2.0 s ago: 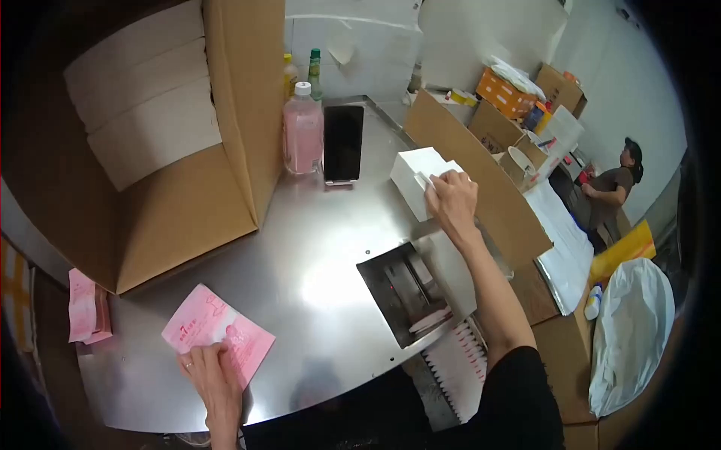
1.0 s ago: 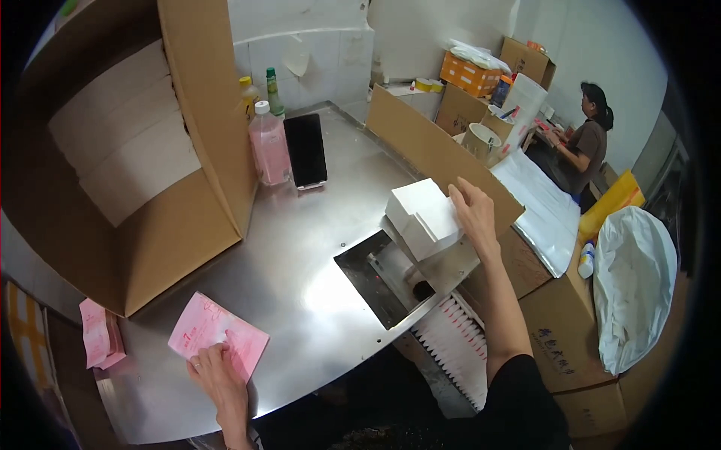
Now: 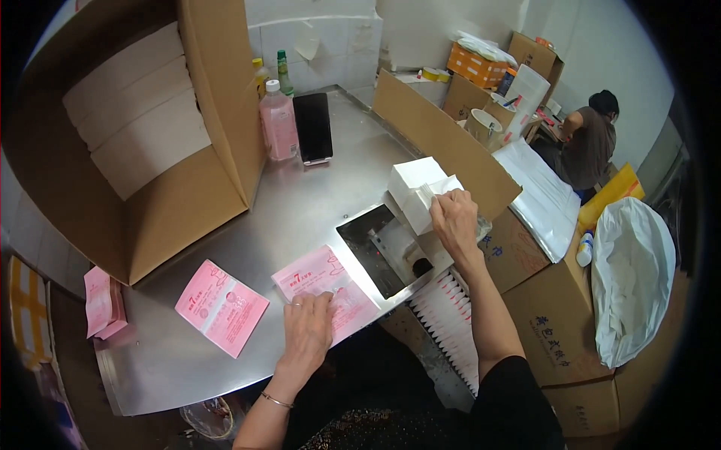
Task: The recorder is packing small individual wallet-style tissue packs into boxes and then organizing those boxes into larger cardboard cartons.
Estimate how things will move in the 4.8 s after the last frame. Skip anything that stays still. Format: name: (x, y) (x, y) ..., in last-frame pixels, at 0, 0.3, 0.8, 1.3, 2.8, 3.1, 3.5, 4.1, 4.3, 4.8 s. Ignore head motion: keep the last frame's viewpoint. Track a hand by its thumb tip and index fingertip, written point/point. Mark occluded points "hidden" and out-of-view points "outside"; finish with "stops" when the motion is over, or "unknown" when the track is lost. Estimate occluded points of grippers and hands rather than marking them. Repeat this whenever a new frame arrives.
pink tissue wrapper: (327, 292) (338, 295) (341, 296) (317, 294) (359, 254) (380, 251) (380, 251) hidden hidden hidden
pink tissue wrapper: hidden hidden hidden hidden hidden (218, 300) (223, 301) (327, 269) (325, 293) (341, 290)
folded white tissues: hidden (434, 194) (407, 208) hidden hidden hidden hidden hidden hidden hidden
left hand: (331, 309)/(330, 295) (343, 313)/(343, 298) (345, 320)/(341, 304) (338, 315)/(328, 280) (315, 331)/(313, 302) (233, 335)/(228, 325) (234, 323)/(230, 310) (339, 301)/(316, 268) (337, 312)/(323, 283) (353, 312)/(327, 290)
right hand: (433, 208)/(434, 203) (434, 203)/(434, 195) (418, 225)/(412, 204) (362, 291)/(351, 284) (365, 252)/(363, 248) (414, 221)/(416, 213) (432, 205)/(434, 202) (321, 295)/(320, 283) (395, 241)/(395, 225) (431, 209)/(433, 209)

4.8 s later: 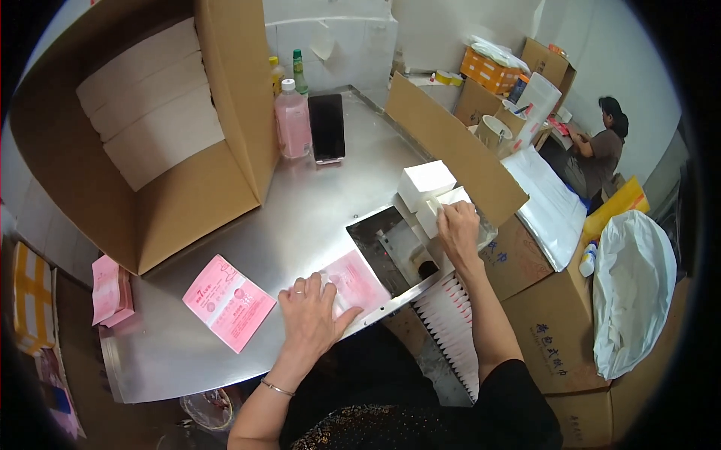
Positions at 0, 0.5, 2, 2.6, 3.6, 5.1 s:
pink tissue wrapper: hidden hidden (337, 284) (337, 287) (346, 289) (404, 254)
left hand: (358, 310)/(333, 287) (353, 313)/(343, 293) (342, 322)/(332, 290) (355, 309)/(336, 285) (340, 316)/(335, 288) (235, 323)/(228, 309)
right hand: (439, 212)/(441, 212) (435, 223)/(432, 205) (354, 317)/(343, 301) (435, 217)/(441, 208) (436, 219)/(439, 208) (433, 222)/(438, 220)

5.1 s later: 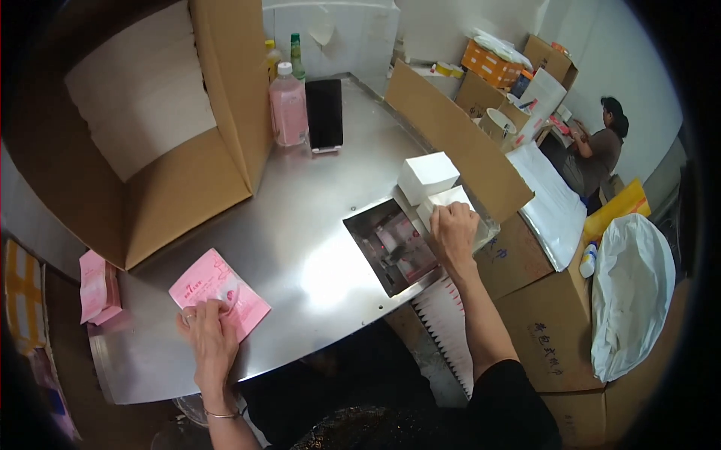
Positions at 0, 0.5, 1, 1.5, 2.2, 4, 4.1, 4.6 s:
pink tissue wrapper: (220, 295) (334, 280) (331, 278) (353, 285) (382, 241) hidden hidden hidden
pink tissue wrapper: hidden (216, 300) (216, 300) (216, 300) (216, 300) (305, 267) (307, 273) (303, 249)
folded white tissues: (447, 199) (337, 312) hidden hidden hidden hidden hidden hidden
left hand: (225, 319)/(218, 305) (331, 322)/(321, 285) (339, 303)/(323, 274) (351, 318)/(344, 291) (268, 331)/(268, 317) (355, 311)/(325, 262) (343, 314)/(316, 270) (338, 304)/(302, 265)
right hand: (433, 212)/(438, 210) (349, 334)/(329, 325) (430, 212)/(434, 206) (440, 222)/(437, 204) (396, 249)/(392, 245) (334, 282)/(325, 256) (340, 285)/(329, 264) (310, 275)/(301, 264)

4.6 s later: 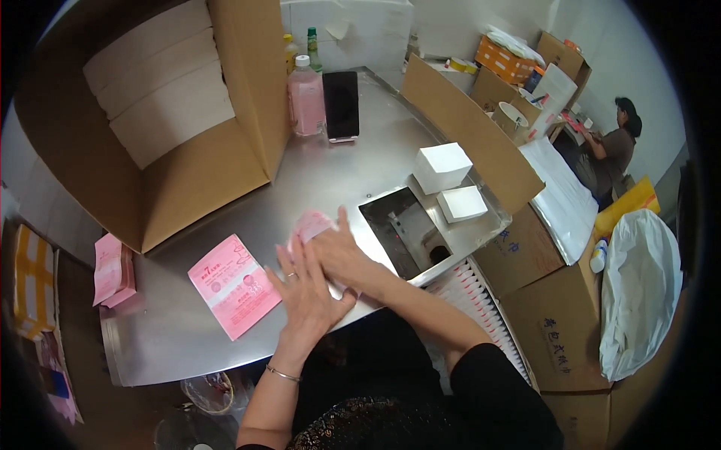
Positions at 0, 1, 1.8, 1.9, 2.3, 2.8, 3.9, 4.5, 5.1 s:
pink tissue wrapper: (320, 238) (348, 269) (395, 233) (393, 235) (421, 238) hidden hidden hidden hidden
pink tissue wrapper: (235, 286) (235, 286) (235, 286) (235, 286) (237, 279) (368, 278) (352, 269) (371, 243) (420, 237)
left hand: (352, 293)/(319, 253) (361, 289)/(343, 271) (324, 317)/(333, 295) (306, 319)/(315, 305) (240, 306)/(239, 293) (361, 302)/(365, 286) (353, 293)/(342, 274) (339, 313)/(339, 272) (244, 297)/(231, 274)
right hand: (326, 265)/(317, 254) (457, 211)/(455, 207) (402, 244)/(400, 240) (411, 254)/(409, 249) (447, 216)/(451, 219) (454, 223)/(452, 204) (461, 220)/(461, 209) (369, 247)/(372, 241) (456, 216)/(457, 218)

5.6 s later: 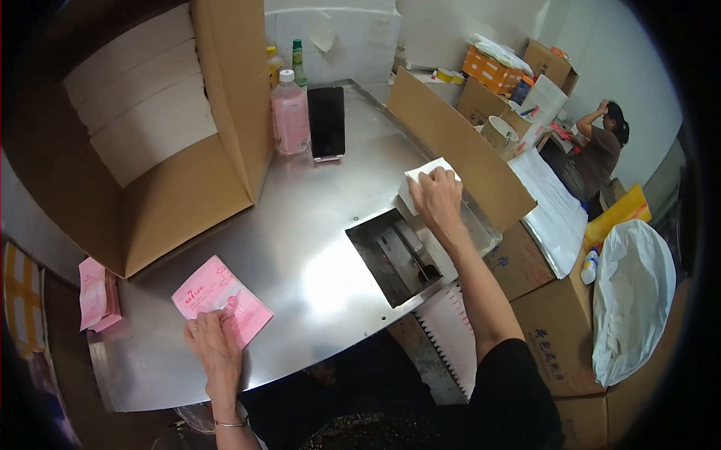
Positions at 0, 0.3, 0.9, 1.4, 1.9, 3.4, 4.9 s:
white tissue stack: (426, 182) (426, 182) (426, 182) (426, 182) (436, 219) stops
pink tissue wrapper: (223, 301) (232, 289) (338, 299) (315, 294) (328, 291) (386, 267) hidden
pink tissue wrapper: hidden hidden (205, 304) (205, 304) (205, 304) (205, 304) (331, 293)
folded white tissues: hidden (430, 171) (366, 236) hidden hidden hidden hidden
left hand: (225, 322)/(223, 316) (228, 317)/(226, 310) (341, 327)/(331, 304) (330, 323)/(312, 289) (352, 319)/(327, 297) (218, 318)/(209, 304) (337, 317)/(318, 300)
right hand: (414, 183)/(419, 183) (419, 182)/(423, 183) (379, 250)/(374, 229) (366, 254)/(366, 236) (430, 234)/(440, 208) (397, 268)/(394, 260) (439, 226)/(441, 220)

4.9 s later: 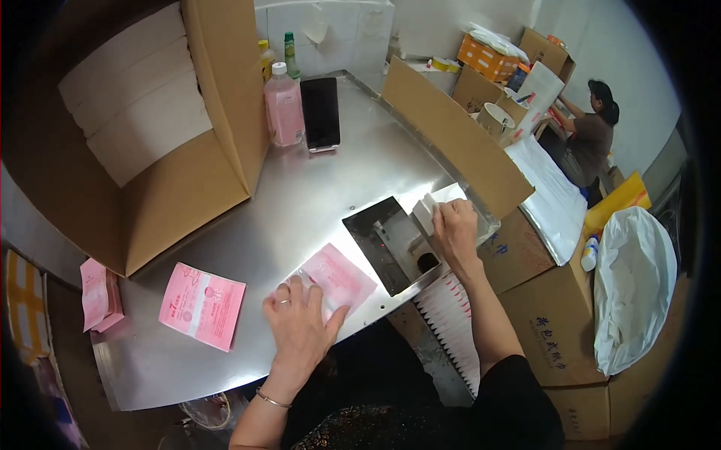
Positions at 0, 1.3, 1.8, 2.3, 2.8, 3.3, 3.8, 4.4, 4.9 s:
pink tissue wrapper: (329, 283) (410, 247) hidden hidden hidden hidden hidden hidden hidden
pink tissue wrapper: (203, 306) (203, 306) (203, 306) (203, 306) (207, 305) (330, 284) (329, 287) (335, 278) (378, 240)
folded white tissues: hidden hidden hidden (441, 197) (443, 198) (332, 323) hidden hidden hidden
right hand: (435, 214)/(437, 208) (431, 218)/(437, 204) (430, 210)/(434, 206) (431, 209)/(433, 208) (434, 210)/(436, 210) (339, 337)/(326, 316) (427, 217)/(433, 206) (369, 306)/(351, 291) (379, 247)/(383, 245)

